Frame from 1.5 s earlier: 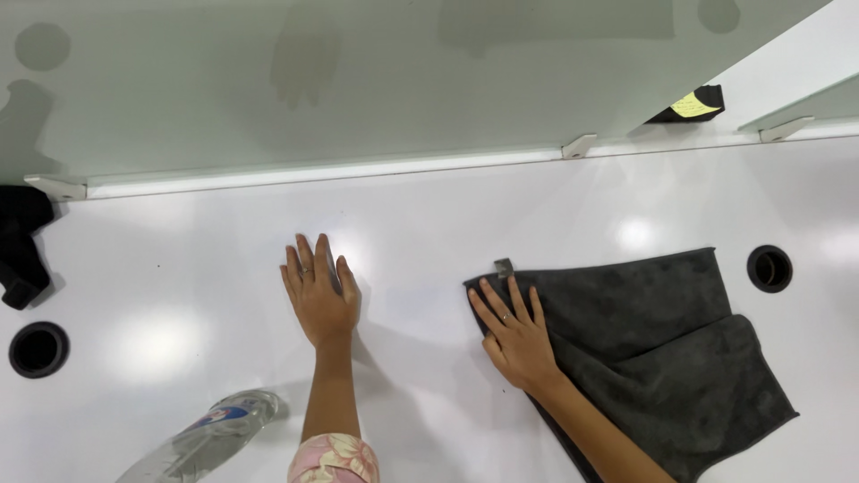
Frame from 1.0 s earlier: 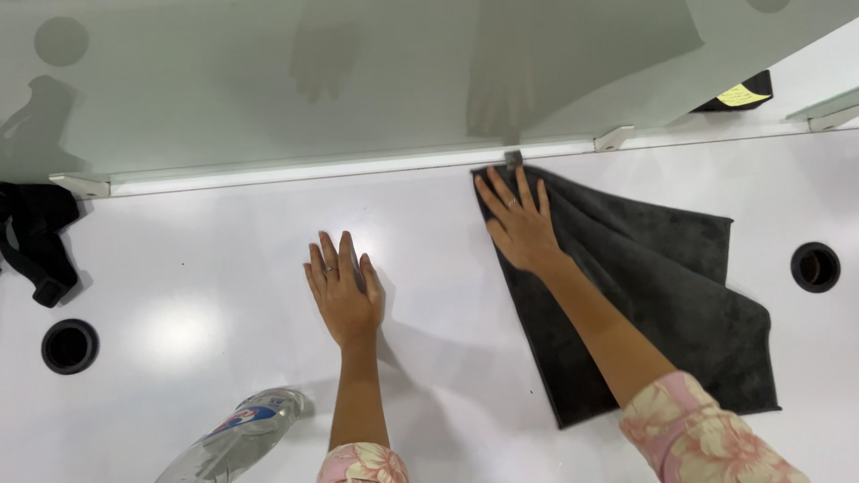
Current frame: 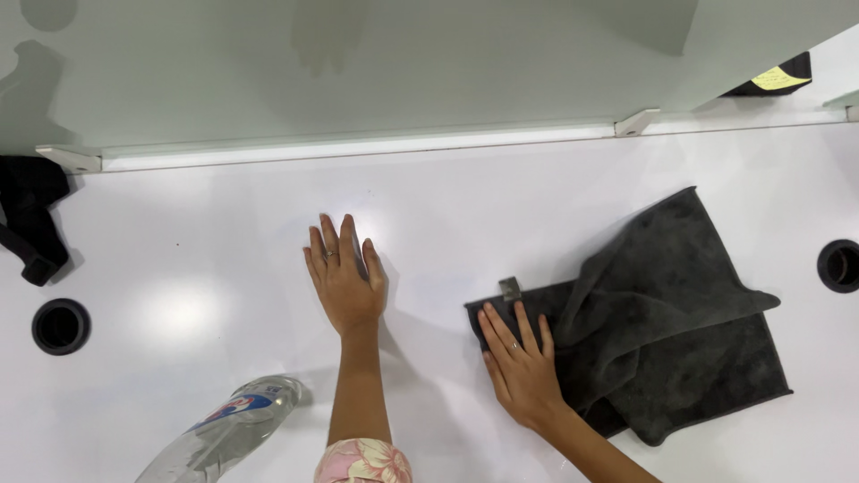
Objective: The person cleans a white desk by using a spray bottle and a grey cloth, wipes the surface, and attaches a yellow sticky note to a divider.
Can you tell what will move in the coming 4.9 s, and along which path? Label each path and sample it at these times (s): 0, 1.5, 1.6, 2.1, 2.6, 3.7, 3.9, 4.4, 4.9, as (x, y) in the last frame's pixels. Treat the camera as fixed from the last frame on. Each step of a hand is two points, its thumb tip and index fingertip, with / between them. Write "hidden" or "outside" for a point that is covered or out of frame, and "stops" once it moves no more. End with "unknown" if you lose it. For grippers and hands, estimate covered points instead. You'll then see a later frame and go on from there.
dark grey cloth: (651, 329) (623, 306) (611, 332) (600, 317) (579, 304) (676, 322) (688, 320) (686, 337) (614, 293)
left hand: (364, 242)/(346, 215) (363, 247)/(345, 221) (364, 247)/(346, 221) (370, 251)/(353, 225) (369, 255)/(351, 228) (362, 242)/(345, 216) (363, 240)/(346, 216) (408, 375)/(397, 340) (403, 350)/(388, 316)
right hand: (486, 352)/(482, 312) (490, 271)/(488, 236) (473, 314)/(470, 279) (455, 238)/(450, 203) (453, 236)/(450, 200) (610, 315)/(619, 283) (633, 300)/(648, 270) (569, 389)/(569, 350) (468, 282)/(462, 250)

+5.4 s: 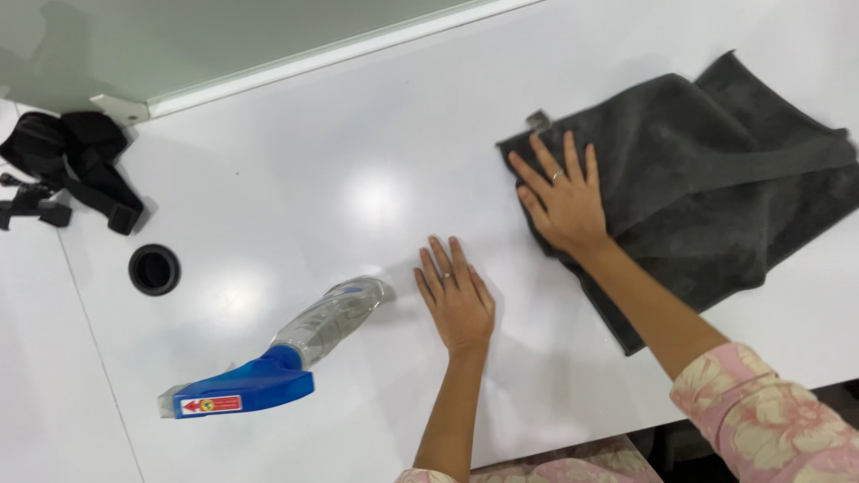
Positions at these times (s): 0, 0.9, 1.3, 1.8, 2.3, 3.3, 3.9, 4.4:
dark grey cloth: (685, 195) (691, 225) (719, 214) (726, 233) (695, 257) (716, 274) (790, 274) (797, 262)
left hand: (469, 269)/(450, 238) (472, 277)/(454, 250) (456, 264)/(441, 237) (456, 266)/(438, 239) (450, 262)/(430, 237) (449, 275)/(433, 249) (450, 370)/(421, 347) (276, 481)/(251, 418)
right hand: (518, 189)/(511, 155) (597, 299)/(586, 268) (692, 269)/(688, 236) (636, 288)/(641, 252) (585, 378)/(573, 343) (652, 288)/(662, 249) (718, 305)/(741, 260) (411, 450)/(400, 344)

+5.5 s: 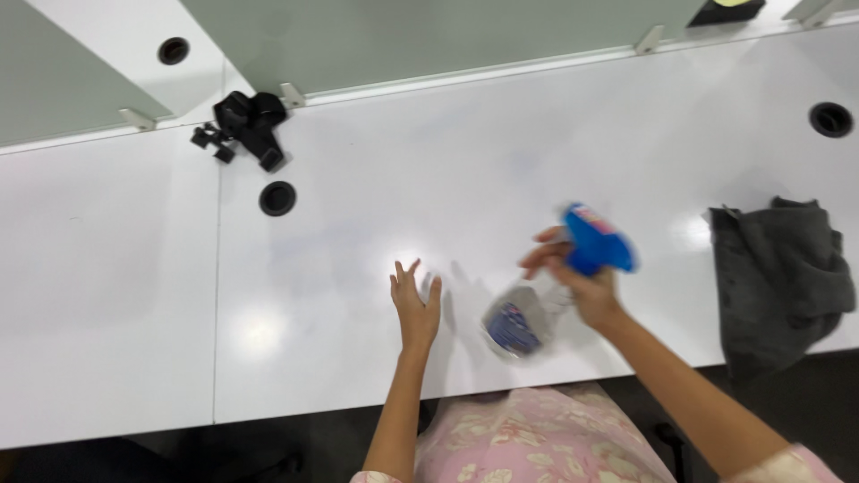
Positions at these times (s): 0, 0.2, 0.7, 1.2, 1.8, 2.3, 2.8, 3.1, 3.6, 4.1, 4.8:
clear spray bottle with blue trigger head: (548, 293) (646, 297) (647, 295) (581, 238) (523, 156) (546, 195) (583, 252) (601, 288) (620, 352) (580, 347) (532, 256)
left hand: (439, 280)/(418, 262) (477, 293)/(453, 265) (464, 271)/(423, 258) (424, 205)/(399, 180) (428, 192)/(389, 173) (432, 188)/(394, 169) (444, 191)/(403, 169) (446, 202)/(414, 177) (415, 252)/(416, 242) (353, 287)/(351, 276) (311, 277)/(302, 266)
right hand: (547, 263)/(542, 240) (649, 259)/(649, 238) (613, 264)/(613, 251) (547, 183)/(547, 175) (490, 105)/(501, 110) (506, 150)/(517, 149) (538, 208)/(547, 207) (556, 250)/(560, 246) (565, 326)/(567, 316) (520, 334)/(522, 318) (472, 230)/(479, 227)

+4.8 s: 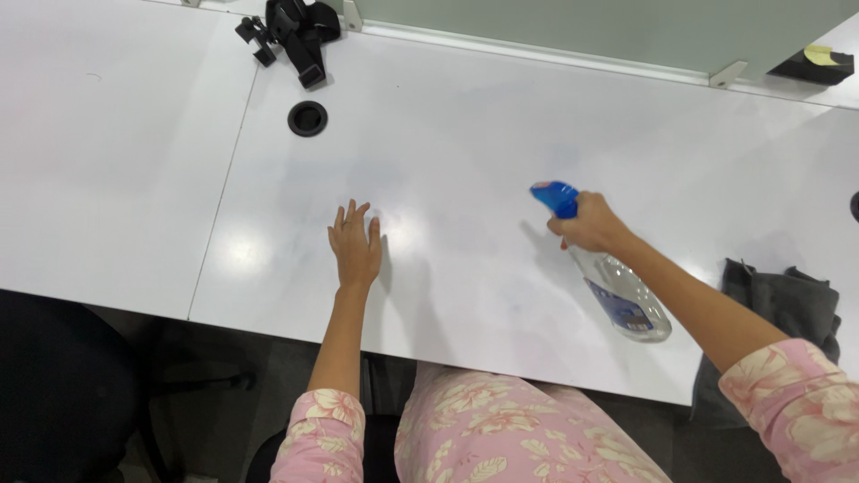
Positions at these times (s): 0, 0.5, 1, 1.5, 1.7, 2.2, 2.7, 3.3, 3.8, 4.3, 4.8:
dark grey cloth: (785, 309) (785, 309) (785, 309) (785, 309) (785, 309) (785, 309) (785, 309) (753, 296) (751, 281) (766, 273) (741, 219)
clear spray bottle with blue trigger head: (604, 268) (589, 187) (508, 162) (374, 152) (356, 155) (286, 169) (295, 160) stops
left hand: (375, 220)/(368, 207) (400, 181)/(366, 149) (403, 157)/(351, 101) (403, 166)/(365, 106) (373, 165)/(340, 115) (311, 167)/(274, 139) (364, 217)/(310, 213) (480, 196)/(470, 178) (492, 174)/(486, 165) (451, 106)/(450, 84) (473, 88)/(465, 73)
right hand: (553, 223)/(559, 223) (558, 129)/(565, 132) (471, 116)/(474, 98) (350, 131)/(351, 94) (327, 147)/(337, 99) (407, 147)/(415, 127) (474, 174)/(468, 155) (679, 268)/(706, 248) (630, 248)/(642, 223) (653, 252)/(667, 225) (650, 185)/(656, 156)

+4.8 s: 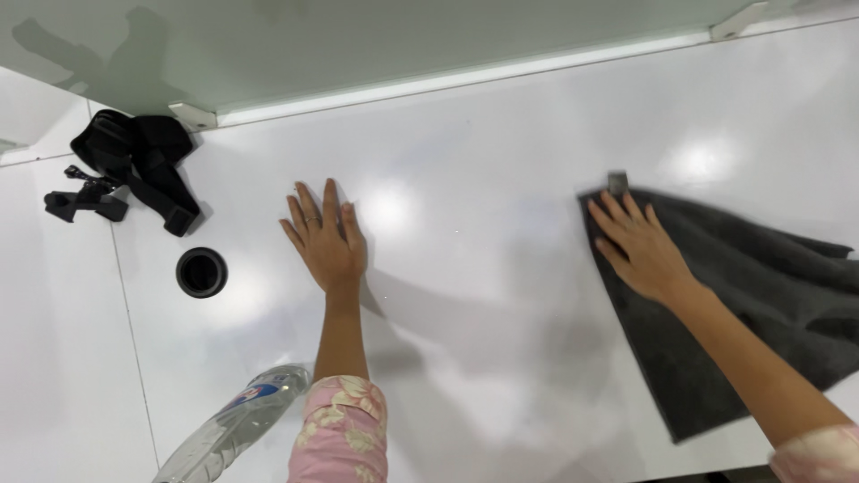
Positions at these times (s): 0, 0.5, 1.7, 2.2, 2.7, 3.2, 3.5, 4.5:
dark grey cloth: (732, 309) (661, 255) (563, 192) (562, 179) (536, 111) (610, 190) (592, 189) (543, 231)
left hand: (346, 203)/(331, 181) (345, 202)/(335, 180) (359, 203)/(348, 179) (361, 201)/(352, 177) (359, 198)/(350, 174) stops
right hand: (599, 243)/(593, 204) (538, 289)/(497, 270) (461, 218)/(447, 184) (455, 208)/(445, 174) (446, 132)/(446, 96) (562, 107)/(574, 65) (539, 110)/(558, 71) (450, 261)/(448, 224)

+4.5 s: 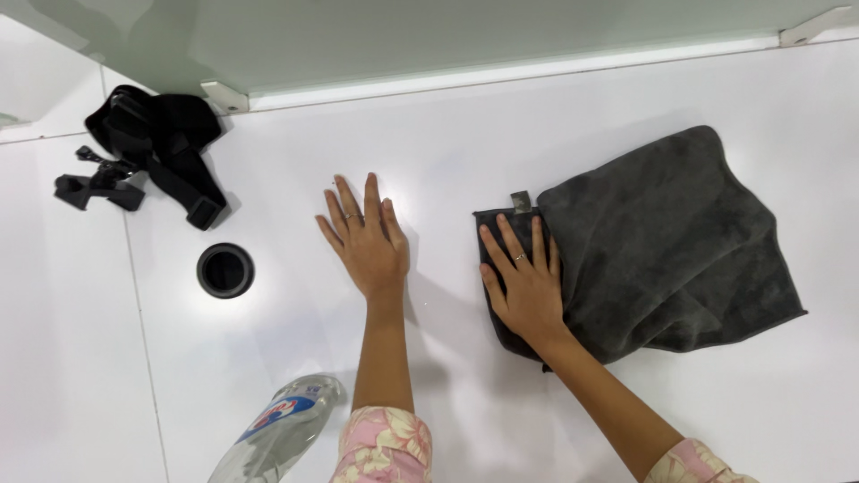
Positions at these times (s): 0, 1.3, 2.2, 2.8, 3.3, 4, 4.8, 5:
dark grey cloth: (644, 255) (654, 275) (621, 323) (637, 322) (691, 341) (665, 384) (667, 414) (699, 402)
left hand: (385, 202)/(373, 176) (386, 213)/(370, 188) (408, 316)/(388, 292) (352, 376)/(341, 347) (362, 384)/(356, 354) (395, 379)/(385, 351) (400, 365)/(388, 336) (401, 366)/(390, 338)
right hand: (484, 267)/(483, 229) (527, 282)/(535, 244) (491, 359)/(486, 320) (554, 339)/(559, 300) (613, 352)/(615, 313) (521, 421)/(516, 382) (568, 482)/(558, 439) (628, 449)/(624, 408)

